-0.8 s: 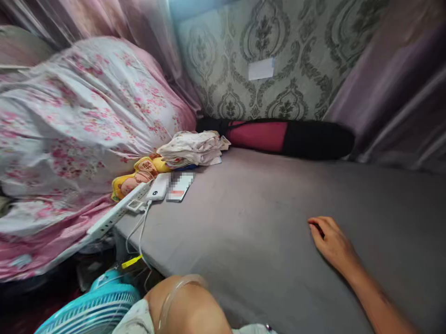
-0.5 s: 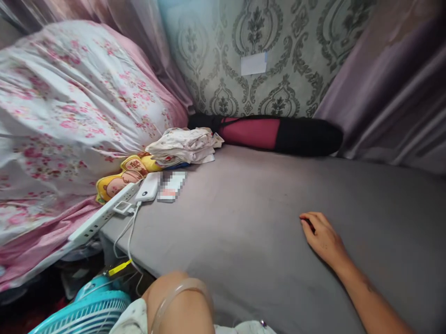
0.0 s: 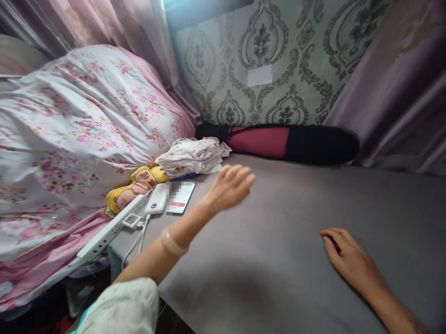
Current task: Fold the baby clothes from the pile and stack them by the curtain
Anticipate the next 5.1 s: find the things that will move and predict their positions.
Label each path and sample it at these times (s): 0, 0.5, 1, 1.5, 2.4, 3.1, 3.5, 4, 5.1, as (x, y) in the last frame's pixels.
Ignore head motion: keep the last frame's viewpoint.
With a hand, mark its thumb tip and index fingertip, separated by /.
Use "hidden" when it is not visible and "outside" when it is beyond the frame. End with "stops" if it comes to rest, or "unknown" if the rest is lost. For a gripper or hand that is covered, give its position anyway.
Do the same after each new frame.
white patterned long-sleeved baby shirt: (203, 148) (203, 148) (203, 146) (194, 148) (231, 139) (301, 171) (297, 178) (304, 193) (306, 209)
left hand: (241, 185)/(248, 175) (203, 157)/(199, 146) (198, 150)/(193, 140) (171, 153)/(169, 153) (228, 104)/(229, 102) (309, 134)/(308, 116) (305, 149)/(305, 126) (280, 157)/(281, 152) (282, 179)/(279, 187)
right hand: (326, 240)/(321, 235) (325, 240)/(322, 235) (325, 240)/(322, 234) (325, 239)/(321, 234) (327, 237)/(319, 235) (316, 199)/(312, 197) (286, 185)/(288, 186) (336, 185)/(338, 180) (341, 196)/(338, 199)

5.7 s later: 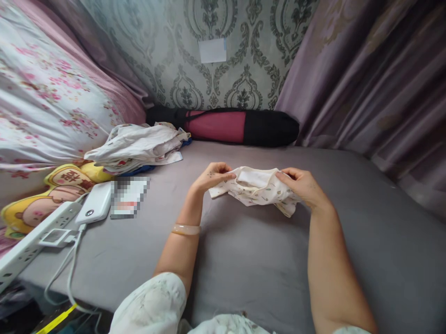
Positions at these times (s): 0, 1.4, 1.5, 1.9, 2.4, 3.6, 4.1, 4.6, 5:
white patterned long-sleeved baby shirt: (255, 188) (268, 179) (270, 182) (257, 184) (270, 177) (268, 190) (265, 190) (271, 175) (267, 182)
left hand: (237, 176)/(232, 175) (225, 130)/(225, 133) (227, 121)/(227, 123) (234, 137)/(229, 140) (238, 128)/(235, 131) (243, 139)/(237, 142) (246, 138)/(239, 141) (248, 128)/(239, 134) (236, 132)/(231, 134)
right hand: (275, 174)/(275, 176) (317, 148)/(304, 147) (324, 144)/(307, 146) (321, 148)/(308, 148) (313, 148)/(302, 146) (317, 153)/(307, 154) (305, 150)/(302, 154) (312, 136)/(305, 141) (330, 148)/(316, 146)

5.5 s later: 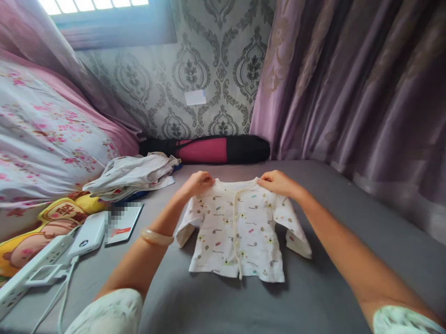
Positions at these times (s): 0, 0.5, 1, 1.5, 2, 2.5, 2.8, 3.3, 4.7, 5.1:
white patterned long-sleeved baby shirt: (237, 230) (237, 230) (237, 215) (237, 213) (236, 213) (241, 209) (237, 207) stops
left hand: (215, 182)/(211, 186) (220, 191)/(218, 193) (222, 183)/(219, 184) (225, 180)/(220, 184) (225, 181)/(222, 182) (246, 189)/(248, 185) (257, 191)/(261, 189) (260, 191)/(261, 187) (265, 194)/(263, 187) (265, 195)/(263, 187)
right hand: (255, 182)/(260, 188) (252, 193)/(254, 195) (250, 185)/(252, 186) (246, 184)/(248, 184) (246, 181)/(246, 182) (286, 193)/(284, 196) (286, 215)/(288, 209) (299, 202)/(292, 198) (309, 203)/(305, 198) (274, 192)/(270, 188)

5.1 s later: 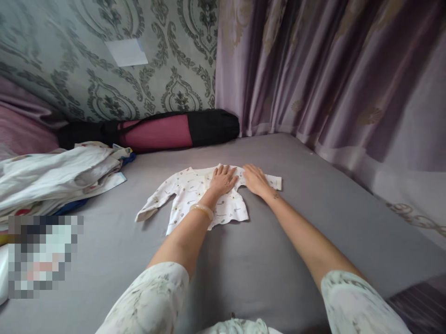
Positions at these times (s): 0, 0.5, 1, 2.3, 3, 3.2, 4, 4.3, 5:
left hand: (237, 177)/(235, 169) (237, 177)/(235, 168) (231, 171)/(228, 164) (159, 208)/(150, 203) (133, 200)/(132, 192) (135, 195)/(135, 187) (129, 207)/(133, 201) (165, 185)/(165, 177) (145, 196)/(139, 193)
right hand: (246, 173)/(242, 168) (242, 178)/(244, 171) (242, 173)/(243, 165) (181, 178)/(187, 169) (182, 179)/(187, 170) (182, 179)/(187, 170) (176, 182)/(187, 170) (178, 181)/(187, 170) unknown

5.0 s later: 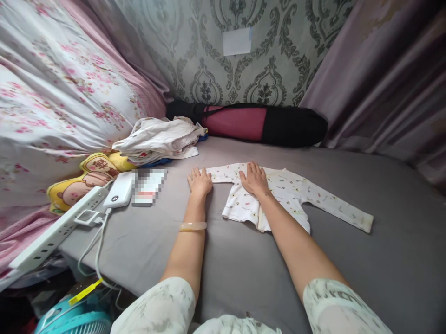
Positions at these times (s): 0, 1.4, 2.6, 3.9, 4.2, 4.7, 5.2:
left hand: (209, 174)/(205, 169) (312, 247)/(307, 243) (321, 255)/(316, 253) (234, 186)/(232, 190) (237, 187)/(235, 190) (238, 183)/(233, 182) (232, 183)/(237, 180)

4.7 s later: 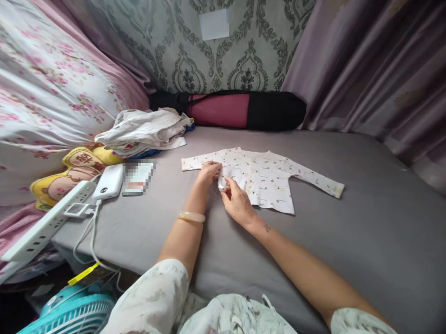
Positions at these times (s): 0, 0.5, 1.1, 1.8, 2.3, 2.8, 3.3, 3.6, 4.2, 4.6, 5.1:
left hand: (225, 166)/(221, 165) (220, 167)/(224, 164) (232, 181)/(234, 174) (229, 188)/(230, 174) (220, 183)/(215, 185) (226, 185)/(227, 176) (237, 206)/(249, 194) (247, 202)/(247, 197) (248, 194)/(250, 196) (251, 201)/(253, 202) (228, 183)/(227, 187)
right hand: (225, 193)/(221, 182) (217, 200)/(213, 200) (253, 181)/(254, 173) unknown

